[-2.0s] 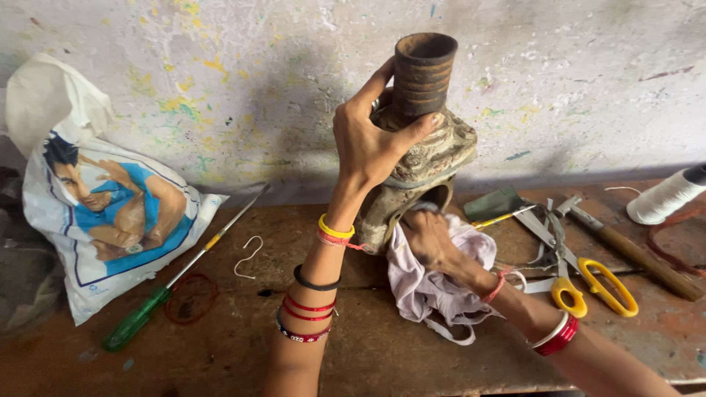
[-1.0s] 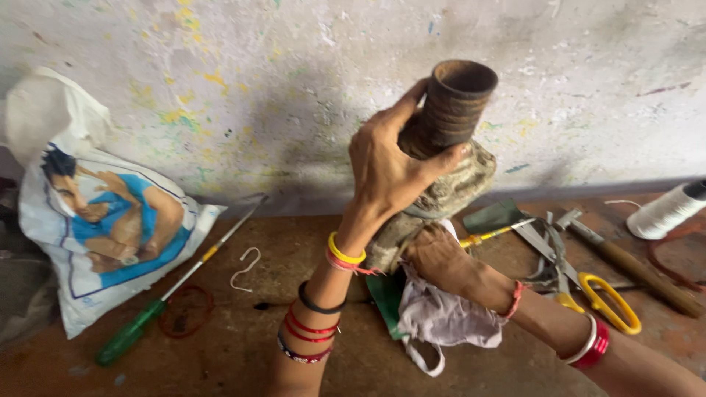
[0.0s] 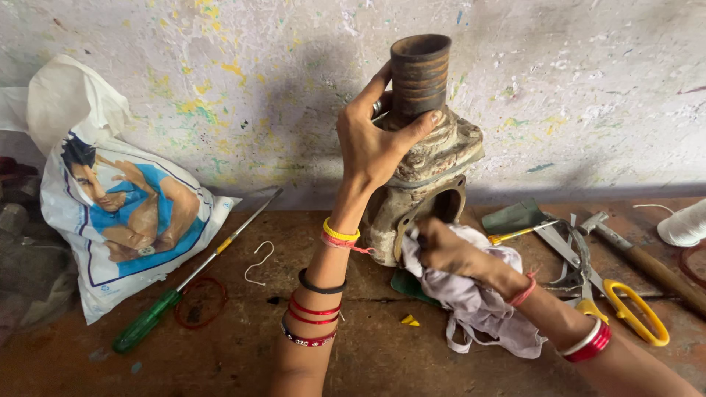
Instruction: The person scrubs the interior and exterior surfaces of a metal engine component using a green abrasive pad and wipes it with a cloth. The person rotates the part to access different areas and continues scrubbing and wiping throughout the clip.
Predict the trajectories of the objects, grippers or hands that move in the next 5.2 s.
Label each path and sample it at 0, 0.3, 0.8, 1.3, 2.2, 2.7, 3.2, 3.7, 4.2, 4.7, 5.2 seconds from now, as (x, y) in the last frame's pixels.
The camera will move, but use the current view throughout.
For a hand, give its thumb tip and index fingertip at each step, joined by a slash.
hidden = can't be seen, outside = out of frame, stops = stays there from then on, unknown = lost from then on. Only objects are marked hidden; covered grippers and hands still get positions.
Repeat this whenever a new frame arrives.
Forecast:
metal engine housing with ribbed pipe: (422, 159) (426, 153) (431, 157) (431, 161) (438, 162) (433, 156) (441, 160) stops
pale lilac cloth: (472, 292) (438, 283) (468, 298) (458, 299) (469, 300) (527, 259) (536, 258) (568, 255) (574, 255) (556, 257) (556, 257)
green abrasive pad: (408, 285) (408, 285) (408, 285) (408, 285) (408, 285) (408, 285) (408, 285) (408, 285) (408, 285) (470, 286) (445, 241)
left hand: (435, 116)/(406, 60) (438, 115)/(408, 58) (445, 118)/(411, 57) (441, 119)/(412, 65) (453, 123)/(420, 61) (442, 113)/(413, 60) (450, 123)/(422, 64) (451, 118)/(418, 59) (453, 120)/(423, 59) (456, 121)/(422, 58) (458, 124)/(424, 60)
right hand: (425, 256)/(408, 232) (420, 260)/(408, 246) (436, 254)/(436, 237) (427, 253)/(407, 236) (430, 264)/(413, 247) (555, 208)/(547, 192) (524, 211)/(515, 186) (521, 239)/(500, 216) (495, 279)/(489, 246) (465, 295)/(455, 279) (455, 246)/(434, 224)

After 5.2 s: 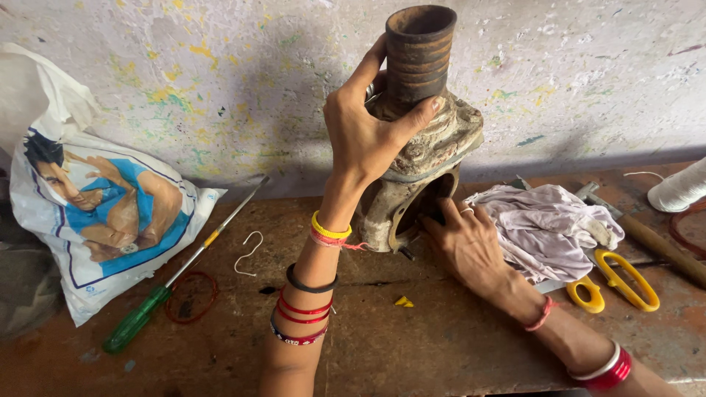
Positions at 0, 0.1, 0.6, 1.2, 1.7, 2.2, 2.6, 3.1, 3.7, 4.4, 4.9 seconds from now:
metal engine housing with ribbed pipe: (420, 140) (420, 141) (423, 142) (422, 143) (426, 143) (431, 145) (432, 151) (430, 147) (422, 125) (418, 119) (406, 121)
green abrasive pad: (425, 225) (425, 224) (421, 222) (424, 237) (434, 224) (414, 243) (412, 247) (437, 229) (466, 233) (478, 217) (425, 212)
left hand: (435, 101)/(396, 33) (433, 101)/(394, 33) (439, 109)/(405, 39) (436, 107)/(396, 39) (444, 107)/(407, 36) (451, 115)/(417, 41) (453, 117)/(414, 43) (448, 116)/(412, 44) (431, 75)/(426, 38) (385, 38)/(384, 51) (398, 104)/(354, 79)
right hand: (443, 229)/(420, 208) (453, 234)/(421, 209) (448, 244)/(413, 213) (450, 246)/(413, 219) (448, 248)/(425, 215) (436, 245)/(411, 219) (432, 250)/(417, 233) (444, 251)/(419, 219) (472, 250)/(460, 215) (479, 240)/(470, 211) (445, 232)/(425, 205)

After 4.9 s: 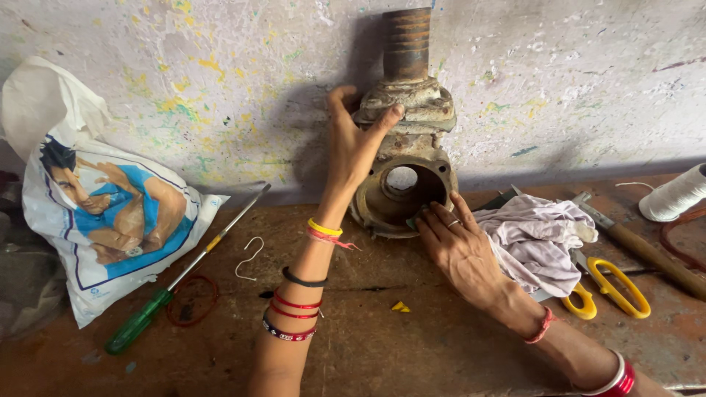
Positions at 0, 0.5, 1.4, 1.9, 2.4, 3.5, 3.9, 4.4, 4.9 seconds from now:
green abrasive pad: (420, 218) (399, 232) (401, 207) (401, 232) (411, 227) (398, 229) (417, 217) (414, 208) (391, 188)
left hand: (397, 116)/(356, 92) (411, 160)/(393, 144) (418, 158)/(396, 144) (419, 160)/(394, 147) (417, 160)/(395, 143) (420, 154)/(393, 141) (420, 153)/(394, 140) (420, 156)/(390, 143) (407, 156)/(386, 155)
right hand: (441, 240)/(422, 213) (419, 239)/(399, 221) (426, 225)/(405, 207) (419, 250)/(399, 218) (435, 248)/(411, 223) (418, 253)/(398, 217) (440, 243)/(416, 214) (432, 224)/(428, 201) (411, 204)/(392, 192)

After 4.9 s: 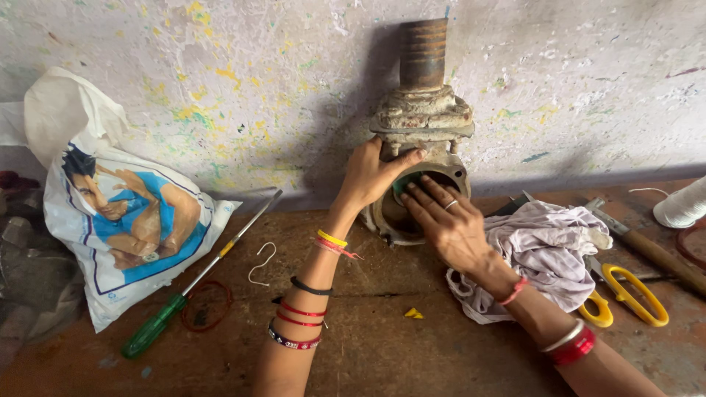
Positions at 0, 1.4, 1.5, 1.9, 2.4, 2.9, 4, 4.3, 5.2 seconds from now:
green abrasive pad: (404, 191) (408, 202) (412, 206) (422, 215) (425, 235) (428, 235) (419, 235) (407, 232) (414, 249)
left hand: (420, 158)/(397, 158) (400, 183)/(403, 170) (406, 186)/(407, 175) (425, 188)/(421, 173) (428, 184)/(398, 195) (421, 229)/(419, 217) (363, 204)/(356, 197) (376, 207)/(351, 185) (378, 207)/(360, 184)
right hand: (423, 206)/(404, 194) (418, 238)/(419, 208) (416, 239)/(423, 203) (423, 223)/(435, 177) (430, 221)/(432, 206) (443, 232)/(431, 217) (416, 238)/(416, 219) (408, 244)/(405, 224) (415, 246)/(403, 212)

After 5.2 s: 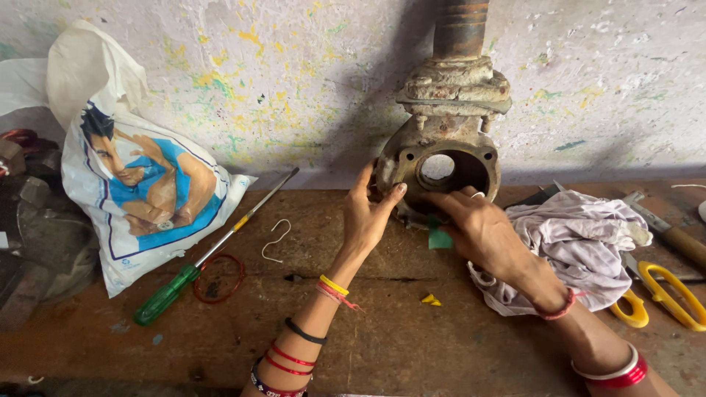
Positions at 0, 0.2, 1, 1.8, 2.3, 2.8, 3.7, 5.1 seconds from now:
green abrasive pad: (439, 232) (444, 207) (416, 192) (416, 189) (431, 200) (435, 219) (429, 235) (434, 229)
right hand: (440, 228)/(429, 192) (455, 201)/(459, 187) (447, 191)/(419, 168) (443, 181)/(428, 162) (433, 240)/(434, 211) (440, 230)/(419, 195) (449, 234)/(424, 212) (454, 246)/(429, 214)

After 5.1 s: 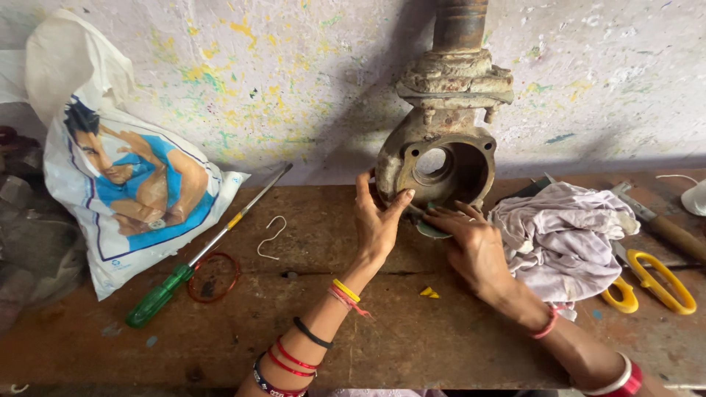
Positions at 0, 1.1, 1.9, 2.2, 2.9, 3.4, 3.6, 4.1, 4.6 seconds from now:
metal engine housing with ribbed pipe: (450, 110) (449, 112) (454, 112) (480, 107) (485, 146) (489, 176) (501, 167) (496, 177) (489, 169)
green abrasive pad: (434, 226) (499, 23) (460, 20) (526, 20) (610, 58) (662, 88) (645, 139) (460, 221) hidden
left hand: (412, 189)/(384, 170) (418, 200)/(389, 174) (417, 199)/(395, 175) (427, 194)/(397, 159) (418, 184)/(395, 138) (457, 179)/(444, 129) (477, 186)/(485, 130) (478, 174)/(455, 129) (475, 186)/(472, 126)
right hand: (454, 243)/(429, 211) (525, 17)/(519, 15) (471, 4)/(471, 5) outside/(542, 14) (629, 53)/(599, 64) (661, 88)/(650, 104) (633, 155)/(631, 149) (471, 236)/(458, 215) (436, 238)/(430, 217)

